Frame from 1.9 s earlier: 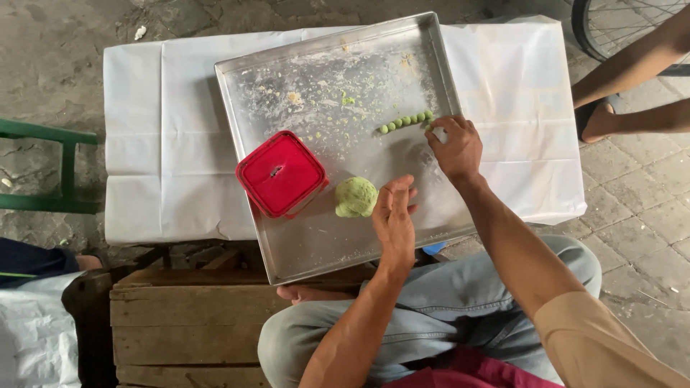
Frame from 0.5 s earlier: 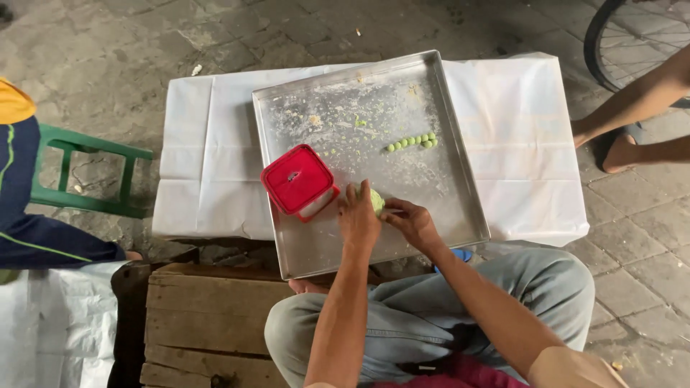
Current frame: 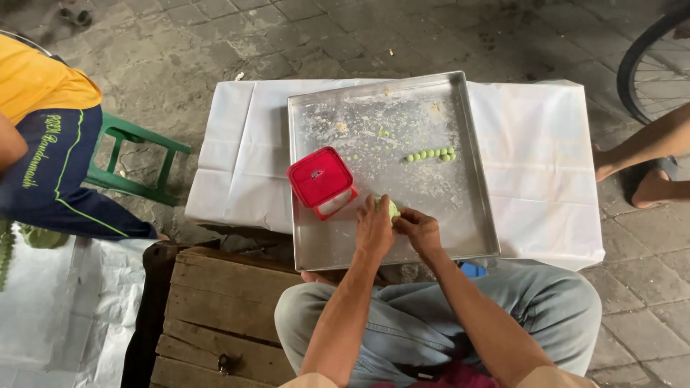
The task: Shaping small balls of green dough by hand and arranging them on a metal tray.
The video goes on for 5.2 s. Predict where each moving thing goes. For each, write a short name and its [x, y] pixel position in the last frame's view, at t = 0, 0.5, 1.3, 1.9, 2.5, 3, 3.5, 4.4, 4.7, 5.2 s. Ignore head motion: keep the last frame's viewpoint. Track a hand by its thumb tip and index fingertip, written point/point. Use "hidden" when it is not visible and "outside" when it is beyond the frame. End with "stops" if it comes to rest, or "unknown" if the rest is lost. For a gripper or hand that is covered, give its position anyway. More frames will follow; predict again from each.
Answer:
small green dough ball: hidden hidden [425, 227] [431, 231] [436, 223] [419, 234] [329, 188] [434, 230] [445, 235] hidden
left hand: [390, 230]/[385, 198] [388, 229]/[396, 204] [416, 228]/[422, 212] [429, 230]/[432, 222] [392, 219]/[393, 218] [423, 235]/[423, 224] [336, 193]/[326, 181] [434, 225]/[436, 224] [444, 224]/[445, 238] [463, 229]/[465, 228]
right hand: [390, 218]/[396, 213] [393, 220]/[400, 217] [427, 229]/[428, 225] [431, 229]/[435, 230] [445, 226]/[440, 224] [425, 232]/[425, 233] [432, 223]/[429, 226] [432, 227]/[432, 223] [442, 236]/[447, 230] [464, 221]/[460, 197]

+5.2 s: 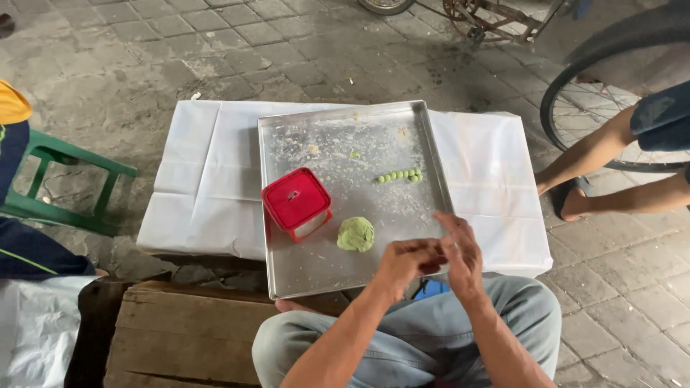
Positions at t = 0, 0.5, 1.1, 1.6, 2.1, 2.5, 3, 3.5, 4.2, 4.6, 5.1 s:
left hand: [443, 247]/[443, 245] [425, 234]/[464, 244] [386, 215]/[418, 193] [398, 221]/[431, 214] [400, 225]/[432, 212] [376, 219]/[393, 189] [402, 236]/[409, 203] [398, 231]/[410, 215] [407, 231]/[426, 235] [419, 222]/[437, 218] [405, 220]/[422, 196]
right hand: [444, 239]/[437, 216] [441, 244]/[446, 188] [399, 276]/[398, 207] [406, 226]/[412, 182] [401, 254]/[401, 203] [389, 262]/[388, 203] [412, 232]/[420, 185] [403, 247]/[403, 196] [421, 238]/[426, 190] [418, 244]/[426, 196] [402, 283]/[404, 212]

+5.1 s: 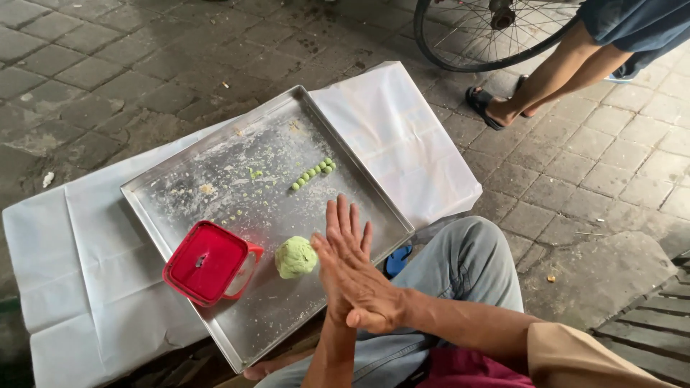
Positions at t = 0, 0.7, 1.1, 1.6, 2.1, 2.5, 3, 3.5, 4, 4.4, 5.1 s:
small green dough ball: hidden hidden hidden [345, 248] [348, 222] [346, 229] [327, 177] stops
left hand: [324, 238]/[334, 198] [304, 243]/[324, 204] [320, 310]/[303, 242] [338, 241]/[345, 228] [343, 225]/[344, 218] [338, 227]/[333, 218] [320, 228]/[326, 220] [327, 225]/[334, 220] [328, 225]/[336, 221] [329, 224]/[337, 220] [371, 236]/[369, 231]
right hand: [347, 316]/[317, 234] [340, 315]/[310, 244] [330, 283]/[304, 217] [340, 222]/[335, 192] [348, 244]/[343, 221] [343, 237]/[339, 223] [327, 182]/[328, 173] [325, 181]/[324, 170] [323, 183]/[325, 175] [324, 180]/[327, 175] [366, 182]/[366, 165]

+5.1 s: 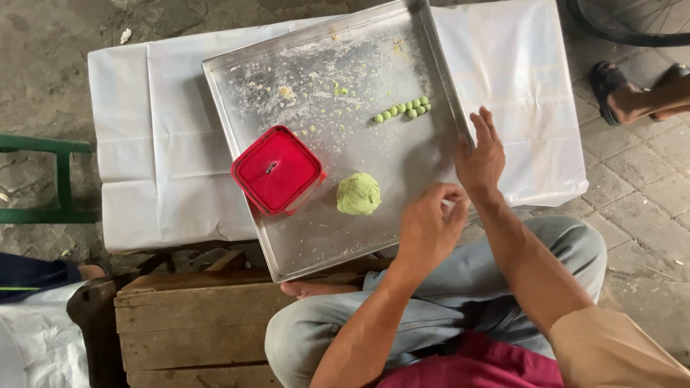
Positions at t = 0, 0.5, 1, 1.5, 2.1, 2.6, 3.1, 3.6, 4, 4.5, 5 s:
large lump of green dough: [358, 194] [358, 194] [367, 188] [438, 210] [405, 199] [387, 206] [380, 211] stops
small green dough ball: hidden hidden hidden hidden [421, 205] [428, 216] [429, 198] [426, 205] [310, 163] [300, 165] [428, 204]
left hand: [464, 201]/[460, 194] [388, 205]/[367, 171] [385, 198]/[342, 168] [465, 225]/[420, 186] [416, 217]/[415, 200] [408, 217]/[413, 210] [405, 207]/[397, 184] [427, 202]/[424, 198] [315, 167]/[309, 164] [307, 177]/[295, 162] [427, 206]/[428, 196]
right hand: [459, 136]/[468, 116] [471, 177]/[476, 152] [444, 202]/[448, 180] [452, 198]/[436, 219] [417, 208]/[419, 204] [427, 219]/[427, 215] [430, 201]/[430, 194] [427, 211]/[427, 199] [426, 211]/[424, 206] [424, 210]/[422, 204] [437, 198]/[433, 194]

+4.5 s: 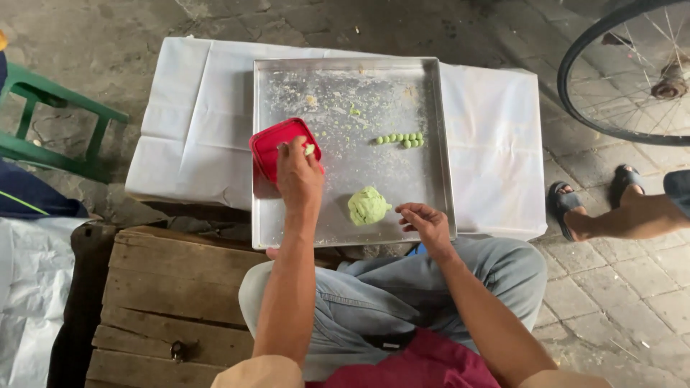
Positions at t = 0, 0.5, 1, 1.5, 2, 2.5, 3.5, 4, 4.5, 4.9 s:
small green dough ball: [309, 150] [407, 211] hidden hidden hidden hidden hidden hidden hidden hidden
left hand: [312, 161]/[306, 145] [406, 212]/[408, 203] [407, 201]/[410, 197] [400, 180]/[425, 185] [395, 171]/[425, 174] [405, 183]/[433, 181] [402, 193]/[429, 175] [404, 205]/[422, 166] [399, 192]/[427, 183] [385, 183]/[422, 164]
right hand: [402, 211]/[401, 208] [415, 208]/[413, 205] [403, 210]/[406, 208] [399, 204]/[402, 155] [404, 182]/[417, 135] [399, 207]/[408, 147] [394, 219]/[408, 158] [376, 254]/[390, 187] [405, 229]/[417, 168] [394, 231]/[407, 168]

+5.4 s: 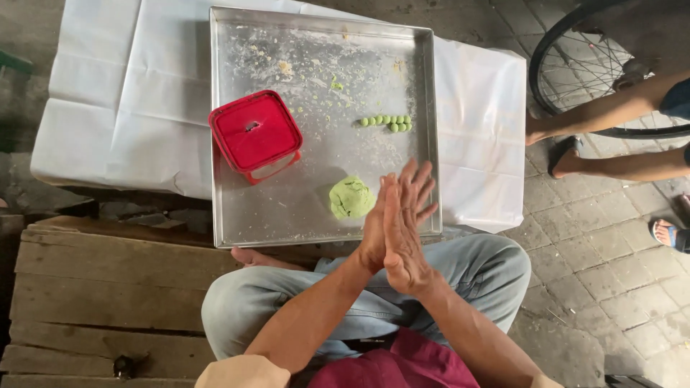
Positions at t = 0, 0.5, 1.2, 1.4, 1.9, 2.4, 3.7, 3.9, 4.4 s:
large lump of green dough: [351, 198] [351, 198] [351, 198] [351, 198] [351, 198] [351, 198] [365, 196] [366, 197] [360, 194]
small green dough ball: hidden hidden hidden hidden [405, 181] [393, 129] stops
left hand: [381, 197]/[407, 158] [400, 207]/[416, 154] [394, 203]/[402, 147] [399, 190]/[408, 181] [395, 181]/[384, 163] [380, 166]/[377, 158] [370, 205]/[356, 166] [372, 213]/[359, 177] [366, 215]/[368, 183]
right hand: [396, 256]/[402, 179] [447, 222]/[449, 182] [402, 201]/[412, 134] [404, 189]/[410, 158] [399, 186]/[404, 174] [391, 135]/[396, 129] [382, 203]/[387, 192] [375, 206]/[378, 193] [369, 210]/[373, 200]

